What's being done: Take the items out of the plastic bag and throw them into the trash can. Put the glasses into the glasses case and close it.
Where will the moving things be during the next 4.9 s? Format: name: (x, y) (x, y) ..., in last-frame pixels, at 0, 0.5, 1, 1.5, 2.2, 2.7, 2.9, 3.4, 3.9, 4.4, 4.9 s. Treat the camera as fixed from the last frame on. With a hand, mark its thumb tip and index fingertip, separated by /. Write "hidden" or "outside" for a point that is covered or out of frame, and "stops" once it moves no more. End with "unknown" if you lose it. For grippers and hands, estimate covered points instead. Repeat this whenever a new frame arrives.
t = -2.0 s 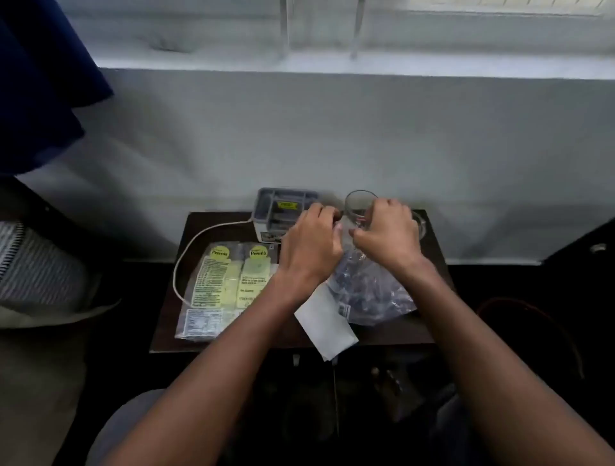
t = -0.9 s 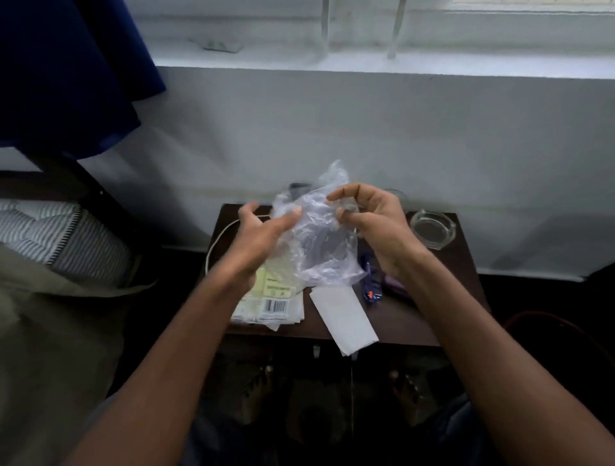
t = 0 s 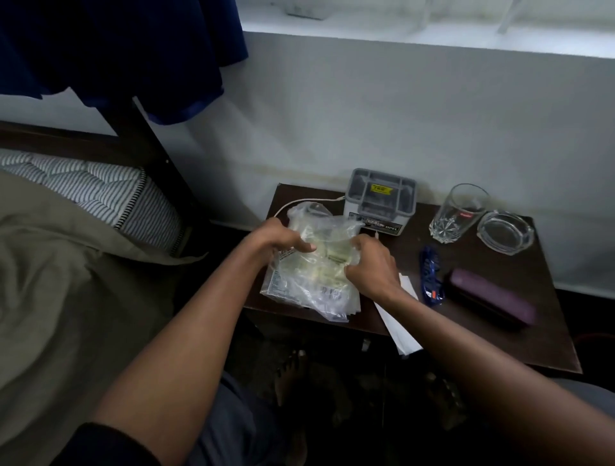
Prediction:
clear crumpled plastic bag: (317, 259) (333, 231) (416, 227) (576, 253) outside outside outside stops
yellow printed plastic packet: (309, 269) (331, 238) (426, 224) (602, 236) outside outside outside outside hidden hidden hidden
left hand: (318, 252)/(289, 237) (322, 220)/(321, 216) (393, 214)/(398, 194) (533, 232)/(517, 224) outside outside outside (514, 291)/(516, 279) (395, 264)/(403, 257) (424, 261)/(432, 257) (434, 272)/(438, 265)
right hand: (353, 270)/(351, 244) (364, 222)/(379, 212) (429, 242)/(446, 194) outside/(604, 219) outside outside outside (517, 287)/(510, 277) (432, 271)/(432, 265) (469, 303)/(478, 270) (471, 299)/(479, 270)

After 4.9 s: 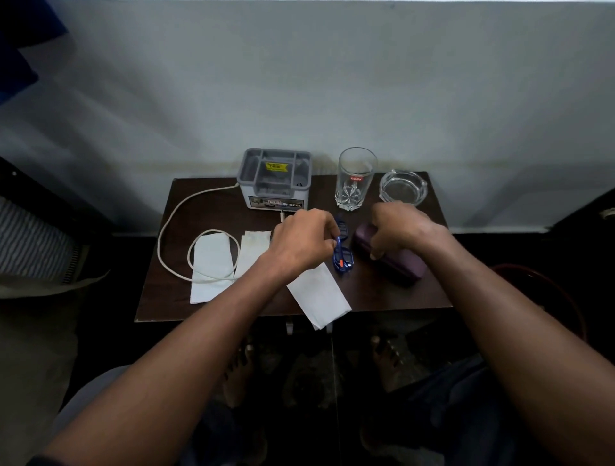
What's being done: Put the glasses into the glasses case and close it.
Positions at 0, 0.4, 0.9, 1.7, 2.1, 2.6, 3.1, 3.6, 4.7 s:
purple glasses case: (390, 253) (357, 238) (319, 220) (293, 201) (302, 200) (307, 202) (298, 209) (302, 233) (298, 266)
blue folded glasses: (342, 246) (342, 246) (342, 246) (342, 246) (342, 246) (342, 246) (342, 246) (343, 238) (309, 252)
left hand: (334, 241)/(337, 233) (349, 214)/(353, 223) (327, 208)/(316, 205) (282, 225)/(289, 193) (298, 211)/(294, 193) (290, 204)/(290, 199) (276, 178)/(276, 204) (284, 200)/(282, 222) (298, 250)/(297, 235)
right hand: (373, 259)/(378, 230) (351, 232)/(345, 214) (321, 234)/(308, 216) (301, 199)/(316, 192) (303, 201)/(317, 179) (304, 203)/(305, 198) (328, 206)/(329, 212) (347, 238)/(354, 236) (302, 242)/(299, 246)

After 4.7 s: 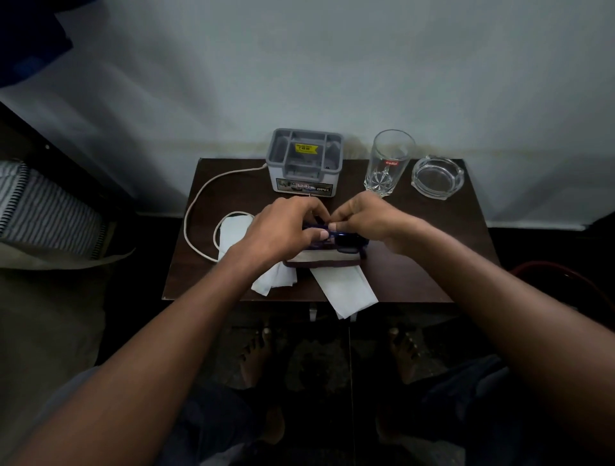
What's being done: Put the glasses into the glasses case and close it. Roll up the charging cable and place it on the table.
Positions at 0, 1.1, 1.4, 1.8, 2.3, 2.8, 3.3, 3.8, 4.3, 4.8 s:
purple glasses case: (325, 252) (324, 247) (320, 247) (325, 234) (325, 227) (322, 209) (319, 198) (383, 224) (379, 218) (408, 227)
blue folded glasses: (338, 238) (322, 252) (319, 253) (325, 240) hidden hidden hidden hidden hidden hidden
left hand: (328, 235)/(327, 220) (311, 233)/(311, 197) (309, 217)/(312, 190) (325, 266)/(316, 196) (312, 245)/(316, 220) (309, 220)/(320, 195) (322, 198)/(312, 191) (366, 220)/(372, 187) (374, 240)/(363, 229) (308, 222)/(303, 222)
right hand: (332, 228)/(328, 232) (331, 253)/(343, 247) (332, 277)/(335, 236) (344, 250)/(338, 232) (348, 237)/(347, 227) (331, 223)/(334, 203) (335, 211)/(344, 191) (395, 248)/(400, 223) (389, 216)/(389, 208) (321, 252)/(326, 246)

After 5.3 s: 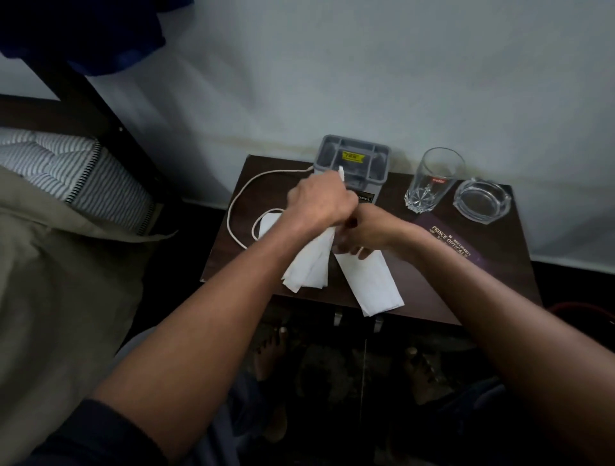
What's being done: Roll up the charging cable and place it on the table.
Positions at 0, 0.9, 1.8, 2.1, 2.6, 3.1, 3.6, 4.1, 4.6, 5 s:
white charging cable: (256, 221) (278, 204) (321, 110) (301, 125) (273, 143) (319, 237) (339, 274) (319, 321) (316, 320) (322, 311)
left hand: (342, 191)/(335, 196) (291, 159)/(295, 170) (279, 97)/(296, 115) (257, 112)/(281, 119) (217, 107)/(245, 125) (320, 182)/(327, 210) (352, 228)/(361, 257) (373, 280)/(366, 304) (373, 193)/(373, 225) (327, 194)/(303, 176)
right hand: (338, 250)/(340, 239) (291, 235)/(281, 230) (272, 198)/(282, 179) (284, 167)/(280, 164) (327, 169)/(317, 121) (295, 334)/(279, 337) (308, 380)/(294, 374) (414, 331)/(430, 339) (345, 269)/(337, 255) (333, 224)/(320, 239)

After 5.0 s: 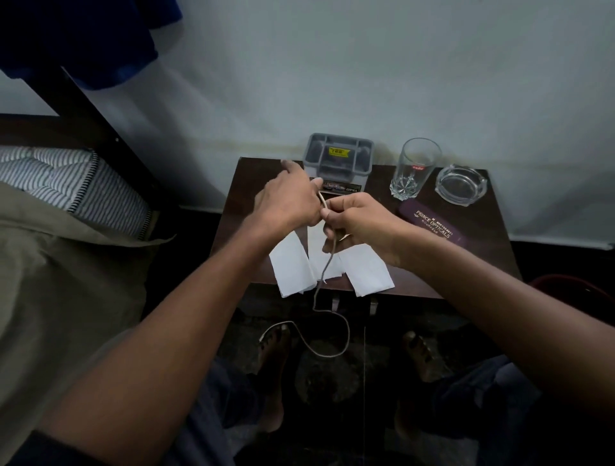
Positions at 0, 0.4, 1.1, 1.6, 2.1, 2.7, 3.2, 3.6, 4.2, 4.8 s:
white charging cable: (319, 293) (337, 293) (395, 277) (359, 250) (368, 211) (362, 201) (329, 178) (347, 191) (335, 184) (343, 180)
left hand: (316, 186)/(293, 171) (332, 175)/(334, 192) (347, 213)/(339, 233) (352, 152)/(367, 168) (353, 202)/(371, 220) (353, 181)/(345, 211) (314, 120)/(335, 146) (359, 172)/(351, 202) (330, 146)/(337, 178) (337, 147)/(337, 166)
right hand: (323, 213)/(313, 227) (347, 185)/(345, 205) (360, 228)/(368, 246) (347, 248)/(344, 264) (371, 201)/(380, 220) (370, 195)/(385, 212) (339, 209)/(349, 223) (372, 161)/(373, 181) (350, 175)/(343, 188) (355, 171)/(351, 168)

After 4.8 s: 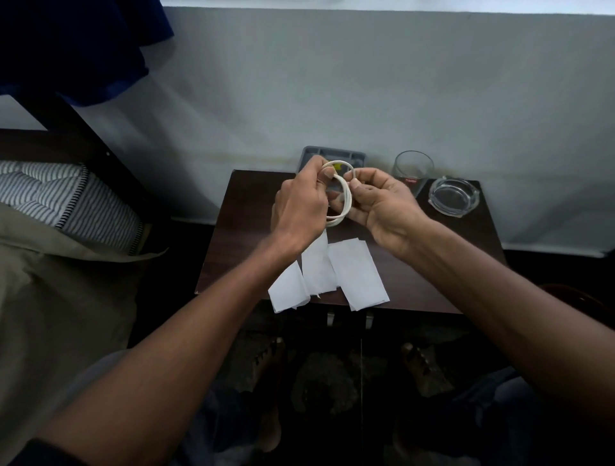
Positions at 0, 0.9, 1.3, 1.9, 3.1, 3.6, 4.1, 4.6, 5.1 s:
white charging cable: (336, 194) (337, 203) (333, 201) (326, 203) (330, 188) (322, 193) (296, 203) (277, 187) (270, 192)
left hand: (329, 162)/(330, 180) (338, 180)/(324, 176) (338, 178)/(321, 175) (320, 173)/(324, 189) (313, 157)/(307, 162) (320, 161)/(317, 171) (282, 204)/(289, 191) (274, 194)/(265, 180) (262, 209)/(253, 193)
right hand: (349, 185)/(344, 182) (337, 216)/(331, 205) (347, 224)/(333, 212) (357, 210)/(354, 211) (336, 185)/(328, 188) (332, 182)/(326, 187) (316, 209)/(304, 205) (281, 212)/(274, 205) (282, 212)/(273, 206)

